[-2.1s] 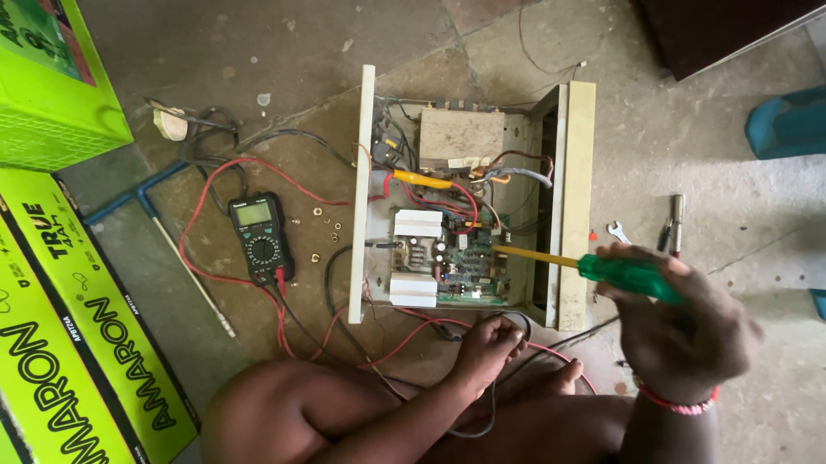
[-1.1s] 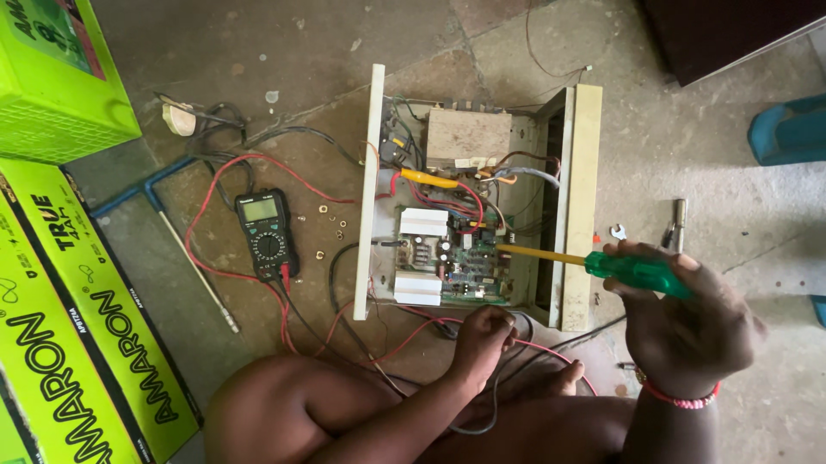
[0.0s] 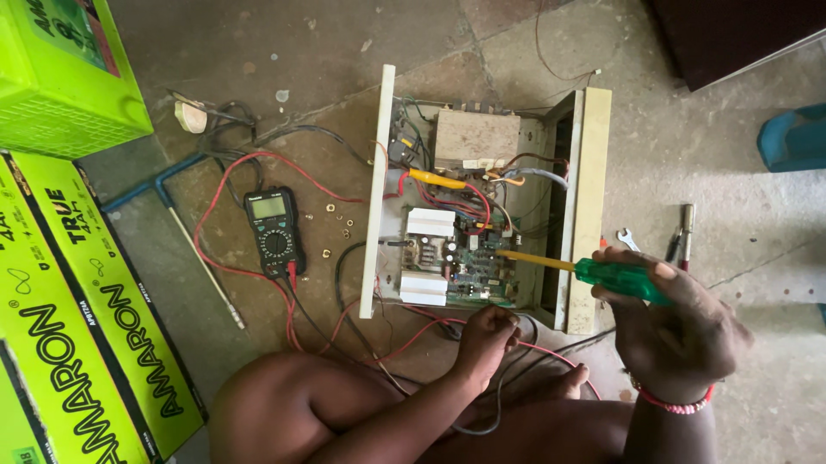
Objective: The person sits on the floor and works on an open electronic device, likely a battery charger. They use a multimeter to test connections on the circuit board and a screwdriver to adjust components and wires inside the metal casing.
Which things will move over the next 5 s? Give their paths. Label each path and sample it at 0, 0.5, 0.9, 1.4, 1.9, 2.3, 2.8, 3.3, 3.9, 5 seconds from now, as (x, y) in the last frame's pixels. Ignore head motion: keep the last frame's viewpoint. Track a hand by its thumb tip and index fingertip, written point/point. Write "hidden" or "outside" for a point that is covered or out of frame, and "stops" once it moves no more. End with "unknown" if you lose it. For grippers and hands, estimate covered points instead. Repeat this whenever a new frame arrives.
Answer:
green-handled screwdriver with yellow shaft: (585, 269) (606, 277) (676, 316) (598, 266) (614, 273) (634, 280) (616, 266) (679, 299) (749, 365) (758, 317)
left hand: (512, 323)/(515, 323) (513, 321)/(515, 322) (505, 306)/(508, 310) (504, 309)/(505, 313) (503, 308)/(505, 313) (500, 306)/(501, 310) (500, 304)/(502, 309) (496, 303)/(498, 307) (499, 270)/(502, 263) (491, 261)/(491, 255)
right hand: (607, 278)/(658, 266) (655, 320)/(703, 289) (724, 341)/(757, 321) (618, 278)/(680, 260) (643, 285)/(712, 271) (663, 290)/(747, 281) (640, 274)/(704, 262) (732, 328)/(818, 306) outside (792, 330)/outside

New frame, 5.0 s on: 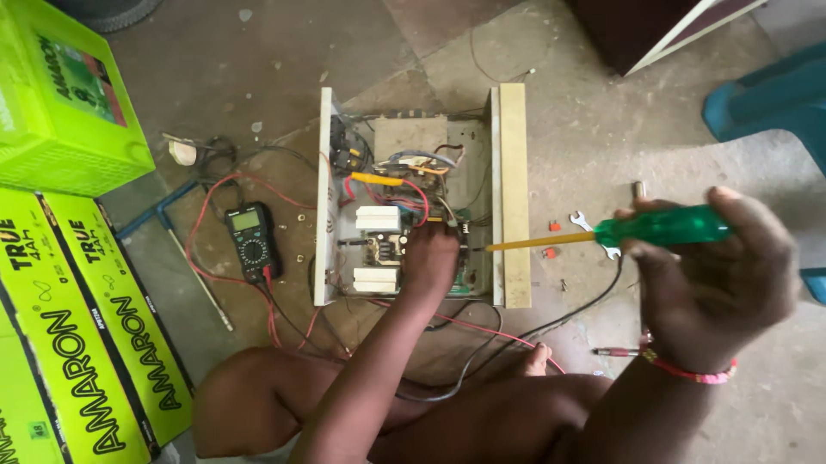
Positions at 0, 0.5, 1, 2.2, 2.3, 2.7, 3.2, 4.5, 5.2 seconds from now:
green-handled screwdriver with yellow shaft: (604, 233) (624, 230) (637, 239) (583, 220) (581, 220) (569, 235) (564, 301) (457, 261) (498, 269)
small metal screw: hidden hidden hidden hidden hidden (401, 308) (377, 317) hidden (354, 308)
left hand: (446, 246)/(446, 240) (443, 245)/(444, 239) (449, 249)/(450, 243) (446, 237)/(444, 234) (444, 234)/(441, 236) (414, 305)/(410, 310) (373, 317)/(378, 314) (349, 301)/(349, 301) (346, 307)/(346, 305)
right hand: (636, 241)/(710, 216) (655, 243)/(734, 211) (661, 248)/(757, 220) (613, 232)/(671, 199) (613, 236)/(670, 205) (620, 244)/(638, 221) (619, 286)/(620, 261) (431, 291)/(425, 275) (524, 265)/(527, 270)

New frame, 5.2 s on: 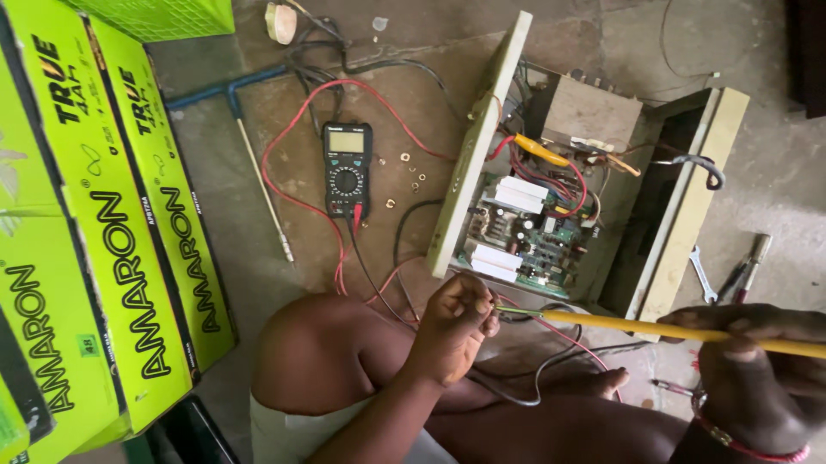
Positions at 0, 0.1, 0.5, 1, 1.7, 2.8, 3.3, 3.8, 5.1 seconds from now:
green-handled screwdriver with yellow shaft: (690, 334) (693, 334) (693, 331) (692, 335) (735, 379) (711, 369) (708, 355) (701, 352) (694, 359)
left hand: (486, 304)/(481, 299) (487, 305)/(481, 299) (486, 302)/(481, 298) (485, 297)/(480, 297) (487, 294)/(485, 294) (467, 293)/(471, 289) (445, 284)/(498, 270) (448, 296)/(505, 273) (437, 285)/(493, 271)
right hand: (741, 349)/(733, 351) (739, 347)/(733, 351) (721, 338)/(731, 344) (705, 336)/(717, 348) (674, 356)/(693, 352) (650, 354)/(661, 342) (649, 345)/(660, 334) (645, 344)/(655, 330) (636, 350)/(644, 337)

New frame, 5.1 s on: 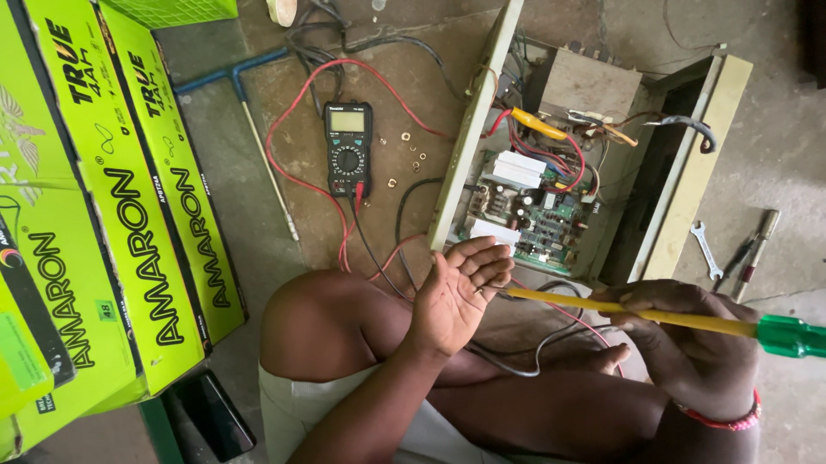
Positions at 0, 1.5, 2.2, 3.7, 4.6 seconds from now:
green-handled screwdriver with yellow shaft: (684, 320) (667, 255) (571, 146) (552, 162) (554, 160)
left hand: (433, 253)/(489, 240) (482, 252)/(491, 257) (492, 245)/(502, 265) (499, 239)/(506, 248) (494, 249)/(501, 262)
right hand: (627, 313)/(635, 300) (603, 283)/(605, 273) (549, 155)/(577, 127) (527, 168)/(556, 150) (522, 173)/(555, 166)

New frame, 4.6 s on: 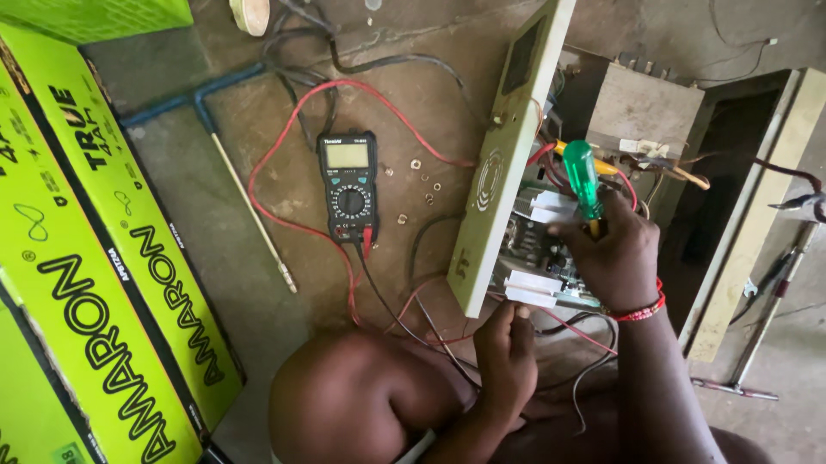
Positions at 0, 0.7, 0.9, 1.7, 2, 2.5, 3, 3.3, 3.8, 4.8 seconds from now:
green-handled screwdriver with yellow shaft: (591, 210) (661, 416) (681, 346) (539, 290) (540, 291) (539, 293) (539, 292) (539, 286) (540, 286) (532, 286)
left hand: (524, 309)/(530, 320) (514, 309)/(532, 311) (509, 307)/(524, 315) (497, 303)/(512, 307) (494, 301)/(507, 306) (497, 301)/(508, 302) (495, 300)/(506, 292) (487, 298)/(502, 296) (479, 290)/(497, 295) (480, 294)/(476, 284)
right hand: (553, 223)/(592, 217) (610, 372)/(619, 356) (615, 321)/(610, 310) (525, 296)/(529, 258) (529, 297)/(529, 259) (528, 296)/(530, 260) (535, 301)/(528, 261) stops

